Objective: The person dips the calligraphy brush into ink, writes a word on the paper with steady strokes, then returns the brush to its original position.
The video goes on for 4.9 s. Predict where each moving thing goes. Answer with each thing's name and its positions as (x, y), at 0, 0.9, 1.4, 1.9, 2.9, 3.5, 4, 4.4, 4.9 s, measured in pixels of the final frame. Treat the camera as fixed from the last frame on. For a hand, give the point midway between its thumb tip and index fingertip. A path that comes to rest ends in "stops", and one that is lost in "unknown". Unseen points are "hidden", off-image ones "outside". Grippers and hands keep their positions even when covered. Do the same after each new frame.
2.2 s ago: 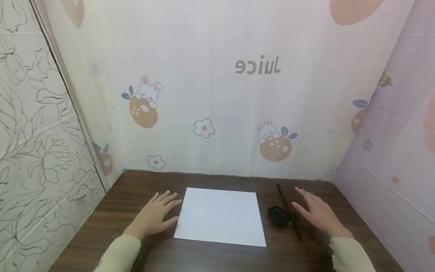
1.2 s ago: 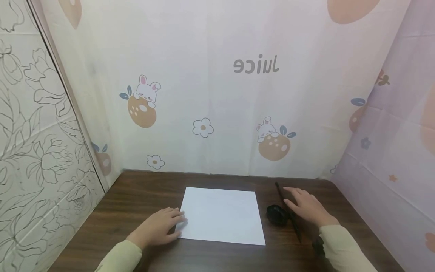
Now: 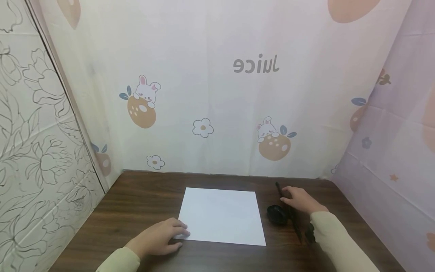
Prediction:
black calligraphy brush: (288, 211) (288, 210) (288, 210) (289, 209) (291, 202) (291, 191) (293, 182) (294, 179) (295, 178)
right hand: (290, 197) (291, 197) (291, 199) (292, 198) (293, 187) (296, 176) (300, 168) (305, 166) (306, 167)

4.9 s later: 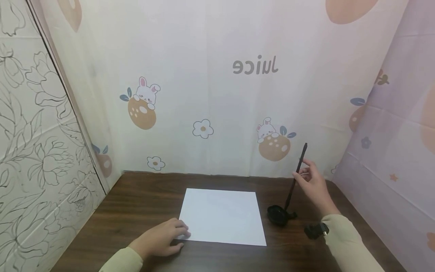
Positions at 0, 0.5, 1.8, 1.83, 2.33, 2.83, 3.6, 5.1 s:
black calligraphy brush: (295, 178) (293, 183) (291, 186) (292, 186) (296, 183) (299, 182) (301, 183) (305, 180)
right hand: (306, 167) (304, 171) (302, 174) (302, 174) (308, 172) (313, 171) (316, 171) (320, 168)

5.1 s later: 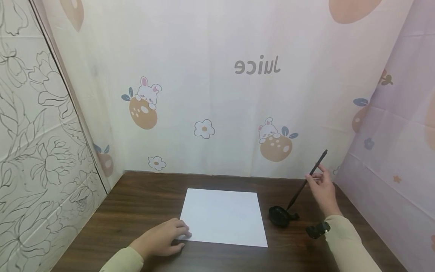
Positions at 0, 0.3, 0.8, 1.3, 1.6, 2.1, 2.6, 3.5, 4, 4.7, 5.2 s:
black calligraphy brush: (307, 181) (308, 179) (305, 177) (299, 170) (294, 168) (281, 166) (268, 164) (240, 165) (225, 168) (213, 172) (205, 173)
right hand: (322, 169) (323, 168) (321, 165) (312, 160) (305, 159) (292, 157) (276, 156) (246, 158) (231, 162) (218, 167) (210, 168)

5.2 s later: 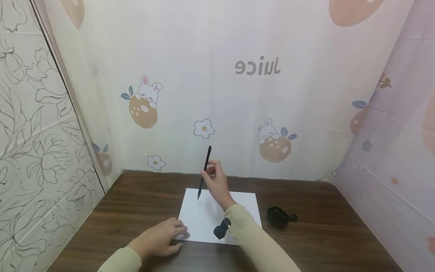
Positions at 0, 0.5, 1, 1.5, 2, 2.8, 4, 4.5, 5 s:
black calligraphy brush: (204, 173) (201, 174) (197, 175) (196, 175) (195, 176) (195, 177) (193, 178) stops
right hand: (210, 168) (207, 169) (202, 170) (200, 171) (200, 171) (199, 172) (198, 174) stops

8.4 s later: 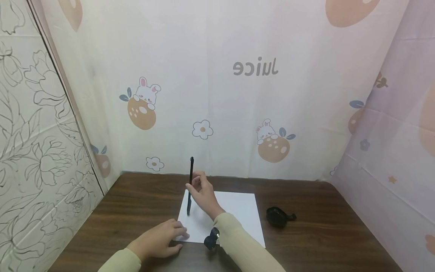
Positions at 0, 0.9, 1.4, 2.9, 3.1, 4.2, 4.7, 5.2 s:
black calligraphy brush: (190, 186) (189, 186) (191, 182) (199, 176) stops
right hand: (194, 181) (194, 181) (196, 177) (204, 172) stops

